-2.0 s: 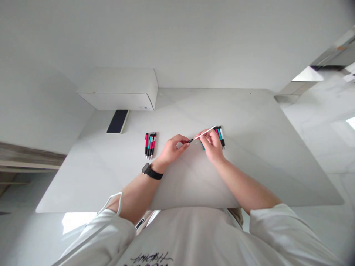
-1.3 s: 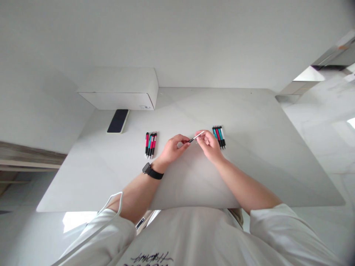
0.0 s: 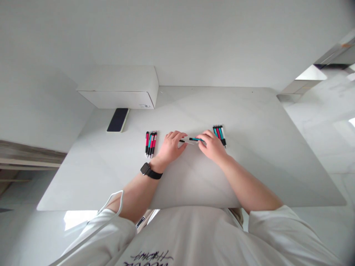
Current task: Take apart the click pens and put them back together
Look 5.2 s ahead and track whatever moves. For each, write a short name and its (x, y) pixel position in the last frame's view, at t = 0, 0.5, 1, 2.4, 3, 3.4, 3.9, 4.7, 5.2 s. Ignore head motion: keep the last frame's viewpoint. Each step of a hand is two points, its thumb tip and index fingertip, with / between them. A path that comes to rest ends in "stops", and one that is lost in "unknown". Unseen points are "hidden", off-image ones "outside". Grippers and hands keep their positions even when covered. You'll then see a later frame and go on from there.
teal click pen: (195, 139) (192, 140) (182, 131) (196, 137) (207, 131) (202, 134) (200, 136) (192, 140) (192, 141)
black pen grip section: (182, 141) (186, 142) (180, 139) (185, 142) (181, 141) (179, 134) (180, 135) (184, 140) (185, 140)
white ink refill: (190, 143) (189, 143) (189, 143) (193, 144) (189, 143) (188, 132) (188, 133) hidden hidden
left hand: (185, 144)/(187, 137) (188, 144)/(189, 143) (185, 138)/(184, 137) (190, 144)/(190, 142) (179, 143)/(181, 140) (178, 136)/(180, 135) (179, 137)/(180, 136) (185, 141)/(187, 140) (185, 141)/(188, 141)
right hand: (201, 141)/(196, 139) (195, 143)/(192, 137) (200, 143)/(196, 143) (197, 140)/(196, 134) (207, 132)/(205, 129) (202, 135)/(202, 133) (201, 137)/(199, 135) (197, 142)/(194, 141) (197, 142)/(194, 141)

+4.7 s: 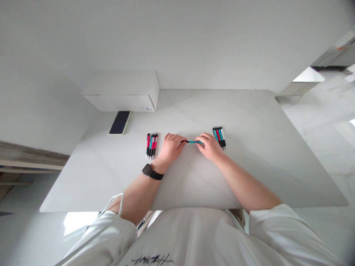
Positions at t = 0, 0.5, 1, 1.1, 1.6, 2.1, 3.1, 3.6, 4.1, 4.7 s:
teal click pen: (192, 142) (192, 142) (193, 141) (193, 140) (193, 140) (193, 141) (193, 141) (193, 138) (201, 140) (203, 138)
black pen grip section: (185, 141) (185, 142) (187, 141) (186, 140) (186, 139) (187, 140) (186, 141) (184, 137) (200, 148) (200, 145)
right hand: (198, 144)/(194, 142) (197, 143)/(194, 143) (198, 142)/(195, 141) (198, 141)/(195, 141) (198, 142)/(196, 141) (198, 141)/(195, 141) (197, 142)/(195, 142) (199, 139)/(199, 136) (203, 134)/(204, 129) (205, 133)/(206, 130)

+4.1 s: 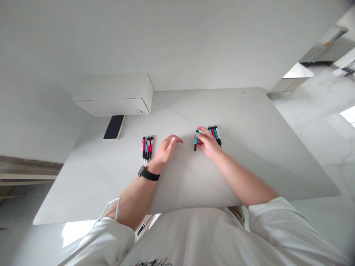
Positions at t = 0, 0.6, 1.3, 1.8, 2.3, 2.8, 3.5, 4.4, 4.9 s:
teal click pen: (196, 140) (198, 138) (205, 133) (234, 127) (224, 133) (221, 135) hidden (219, 134) (219, 134)
black pen grip section: (195, 148) (196, 145) (203, 141) (232, 133) hidden hidden hidden hidden hidden
red click pen: (151, 148) (151, 148) (151, 148) (151, 148) (151, 148) (151, 148) (151, 148) (153, 147) (169, 142)
black pen grip section: hidden hidden hidden hidden hidden hidden (149, 155) (151, 155) (161, 149)
left hand: (175, 139)/(183, 143) (179, 140)/(183, 145) (180, 141)/(184, 146) (182, 142)/(185, 147) (182, 142)/(185, 147) (182, 143)/(185, 148) (180, 141)/(181, 142) (173, 143)/(177, 138) (170, 144)/(171, 135)
right hand: (198, 134)/(198, 129) (199, 133)/(200, 129) (207, 128)/(208, 124) (235, 119)/(237, 116) (223, 130)/(220, 125) (221, 131)/(218, 126) (213, 130)/(210, 126) (198, 141)/(193, 140) (197, 142)/(193, 141)

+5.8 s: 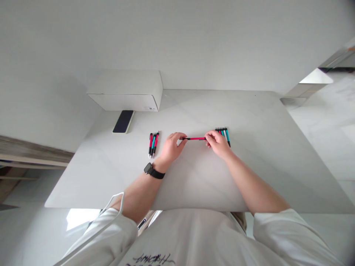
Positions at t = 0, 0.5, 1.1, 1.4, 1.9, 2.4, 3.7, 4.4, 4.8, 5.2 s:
red click pen: (196, 138) (195, 139) (195, 140) (194, 138) (194, 139) (195, 140) (195, 139) (197, 137) (209, 131) (205, 138)
right hand: (206, 136)/(206, 138) (204, 138)/(203, 140) (203, 139)/(202, 141) (203, 138)/(202, 138) (204, 138)/(202, 142) (202, 141)/(202, 138) (202, 141)/(201, 136) (205, 138)/(204, 137) (218, 129)/(215, 131) (210, 134)/(210, 137)

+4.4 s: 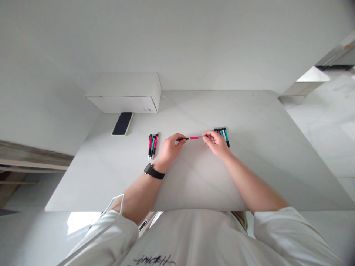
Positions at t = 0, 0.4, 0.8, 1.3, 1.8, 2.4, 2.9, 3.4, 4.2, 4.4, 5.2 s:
red click pen: (196, 137) (208, 131) (204, 138) (202, 140) (201, 142) (200, 143) stops
black pen grip section: (185, 138) (184, 137) (182, 135) (183, 136) (183, 136) (184, 135) (184, 137) (184, 138) (182, 139) (182, 140) (177, 139)
white ink refill: hidden (193, 135) (191, 132) (192, 133) (191, 134) (192, 133) (193, 134) (193, 138) (197, 135) (196, 136) (200, 134)
right hand: (204, 138)/(203, 137) (217, 129)/(214, 130) (209, 134)/(209, 136) (206, 138)/(206, 139) unknown

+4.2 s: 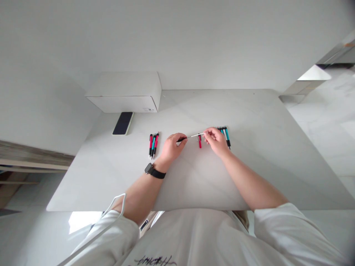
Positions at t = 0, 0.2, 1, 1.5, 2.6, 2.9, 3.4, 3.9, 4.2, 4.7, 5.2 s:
black pen grip section: (183, 138) (183, 139) (178, 139) (177, 139) (176, 138) (175, 138) (182, 140) (193, 138) stops
white ink refill: (197, 134) (197, 135) (201, 133) (194, 140) (194, 143) stops
silver pen tip: hidden hidden hidden hidden hidden hidden (177, 143) (187, 138) stops
left hand: (186, 140)/(187, 140) (186, 141)/(188, 140) (183, 137)/(184, 138) (183, 137)/(183, 138) (182, 136)/(183, 136) (181, 135)/(181, 136) (188, 142)/(186, 137) (188, 141)/(187, 138) (186, 140)/(186, 142) stops
right hand: (205, 134)/(204, 134) (205, 134)/(204, 135) (209, 126)/(209, 129) (191, 133)/(196, 136) (190, 132)/(190, 133) (192, 137)/(190, 138) (191, 136)/(193, 139) (198, 137)/(198, 143) (197, 138)/(197, 144) (196, 139)/(196, 139) (194, 141)/(194, 138)

